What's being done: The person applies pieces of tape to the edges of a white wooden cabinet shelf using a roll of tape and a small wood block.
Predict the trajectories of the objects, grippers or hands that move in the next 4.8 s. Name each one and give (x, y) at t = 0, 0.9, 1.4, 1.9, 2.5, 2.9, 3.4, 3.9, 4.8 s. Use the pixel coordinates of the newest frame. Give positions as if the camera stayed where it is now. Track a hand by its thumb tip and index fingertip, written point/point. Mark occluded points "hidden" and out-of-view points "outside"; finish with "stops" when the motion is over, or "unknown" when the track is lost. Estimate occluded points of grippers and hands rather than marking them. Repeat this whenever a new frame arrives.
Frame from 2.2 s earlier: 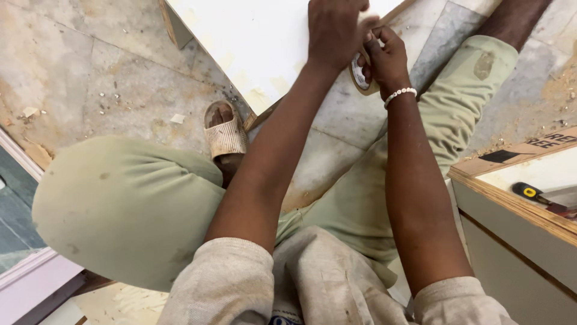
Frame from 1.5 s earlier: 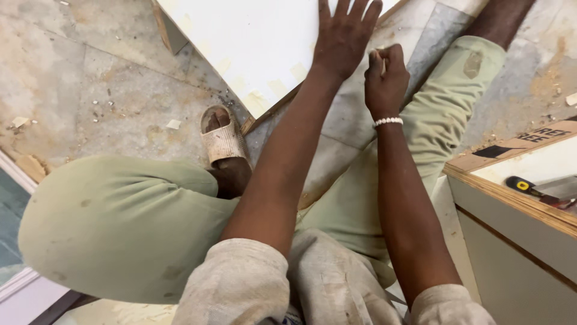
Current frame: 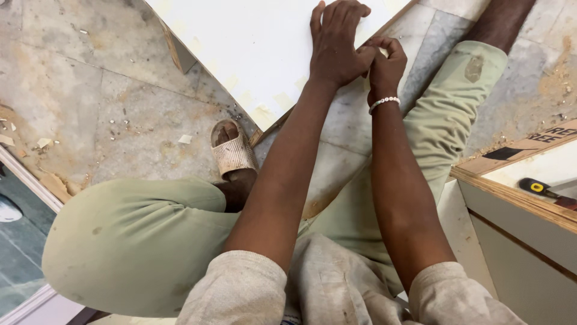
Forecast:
roll of masking tape: (380, 56) (391, 46) (395, 32) (412, 20) outside (413, 23) outside (463, 0) outside
small pale wood block: hidden hidden (344, 16) (366, 7) outside outside outside outside outside
left hand: (363, 47)/(365, 12) (363, 20)/(365, 12) (342, 14)/outside outside outside outside outside outside outside
right hand: (373, 43)/(373, 43) (392, 39)/(394, 35) outside (399, 7)/(401, 12) outside outside outside outside outside

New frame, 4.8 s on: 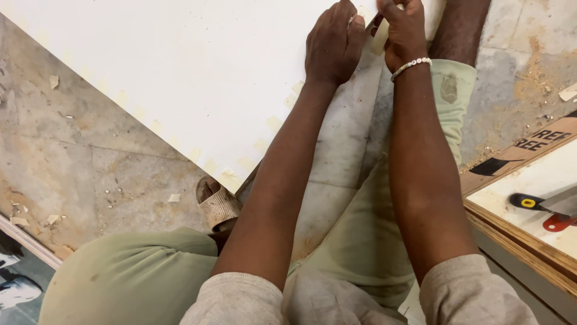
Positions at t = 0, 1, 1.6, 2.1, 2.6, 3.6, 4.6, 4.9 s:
roll of masking tape: (383, 32) hidden (412, 1) (342, 58) (356, 77) (394, 76) (383, 36) (399, 4)
small pale wood block: (352, 20) (352, 31) (337, 15) (306, 34) (331, 56) (303, 11) (331, 16) (330, 16)
left hand: (358, 16)/(352, 17) (366, 23)/(353, 23) (342, 17)/(335, 18) (323, 26)/(321, 41) (348, 55)/(339, 62) (318, 15)/(313, 6) (341, 7)/(328, 19) (342, 4)/(328, 26)

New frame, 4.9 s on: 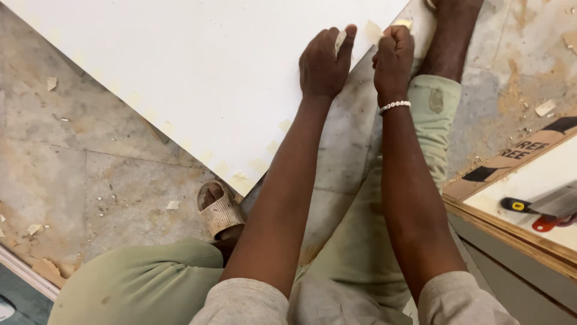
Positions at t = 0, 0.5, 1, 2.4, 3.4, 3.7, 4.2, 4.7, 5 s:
roll of masking tape: (399, 32) (363, 61) (341, 91) (328, 102) (351, 89) (345, 99) (353, 100) stops
small pale wood block: (340, 40) (334, 56) (306, 64) hidden hidden (331, 96) hidden hidden hidden
left hand: (352, 30)/(336, 48) (352, 50)/(347, 54) (318, 64)/(307, 67) (315, 75)/(319, 72) (326, 76)/(341, 79) (329, 85)/(333, 88) (341, 96)/(345, 103) (337, 95)/(343, 104) (341, 96)/(343, 108)
right hand: (391, 34)/(386, 38) (347, 74)/(354, 66) (323, 101)/(329, 75) (321, 104)/(316, 98) (338, 89)/(345, 82) (324, 113)/(338, 87) (341, 104)/(346, 95) stops

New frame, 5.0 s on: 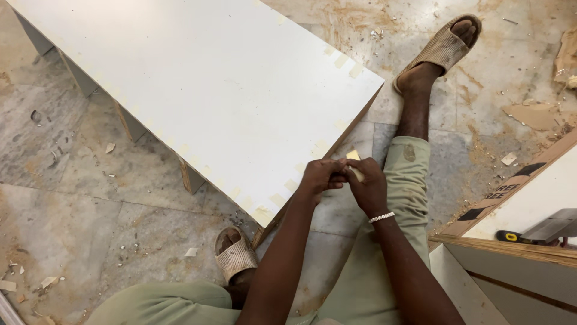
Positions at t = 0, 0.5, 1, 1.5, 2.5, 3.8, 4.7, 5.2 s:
roll of masking tape: (354, 164) (372, 166) (387, 167) hidden hidden (349, 189) (320, 199) (321, 198)
white wooden cabinet shelf: (198, 77) (198, 77) (198, 77) (198, 77) (255, 110) (249, 200) stops
left hand: (344, 161)/(346, 170) (376, 192)/(376, 185) (391, 186)/(391, 175) (380, 162)/(384, 151) (236, 165)/(188, 175) (299, 188)/(286, 166) (319, 203)/(310, 193) (310, 205)/(305, 196)
right hand: (346, 168)/(348, 161) (350, 184)/(350, 166) (366, 171)/(360, 163) (355, 167)/(358, 153) (374, 84)/(372, 81) (350, 188)/(365, 167) (315, 219)/(327, 180) (313, 220)/(324, 181)

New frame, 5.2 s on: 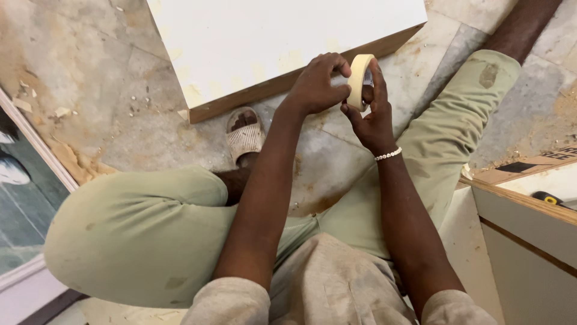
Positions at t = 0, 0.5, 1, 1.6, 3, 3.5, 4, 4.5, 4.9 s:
left hand: (344, 87)/(342, 74) (350, 76)/(346, 66) (345, 80)/(344, 73) (344, 92)/(362, 61) (349, 93)/(359, 65) (348, 92)/(352, 53) (352, 86)/(360, 44) (348, 82)/(352, 55) (348, 69)/(348, 51)
right hand: (341, 107)/(375, 60) (340, 104)/(378, 60) (341, 105)/(375, 61) (344, 106)/(378, 67) (348, 103)/(371, 68) (348, 102)/(373, 68) (356, 103)/(368, 67) (351, 94)/(378, 64) (341, 99)/(370, 60)

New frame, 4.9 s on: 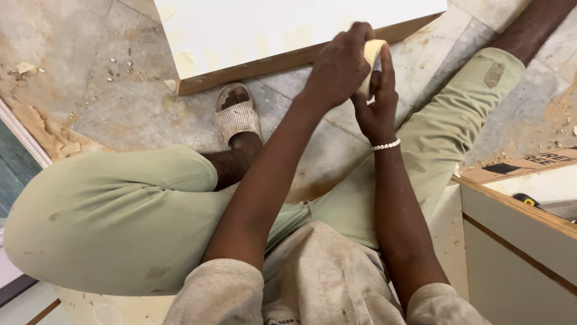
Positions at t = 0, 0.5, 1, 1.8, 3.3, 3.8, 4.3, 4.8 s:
roll of masking tape: (372, 69) (373, 76) (380, 78) (390, 83) (379, 79) (360, 83) stops
left hand: (364, 56)/(367, 37) (379, 66)/(369, 59) (375, 55)/(366, 61) (364, 96)/(350, 95) (390, 49)/(377, 49) (387, 26)/(375, 21) (386, 22)/(374, 8) (383, 39)/(380, 10)
right hand: (353, 88)/(389, 49) (360, 87)/(389, 50) (371, 66)/(374, 73) (398, 72)/(402, 73) (384, 73)/(406, 48) (378, 51)/(379, 52) (372, 40)/(368, 47) (372, 46)/(371, 50)

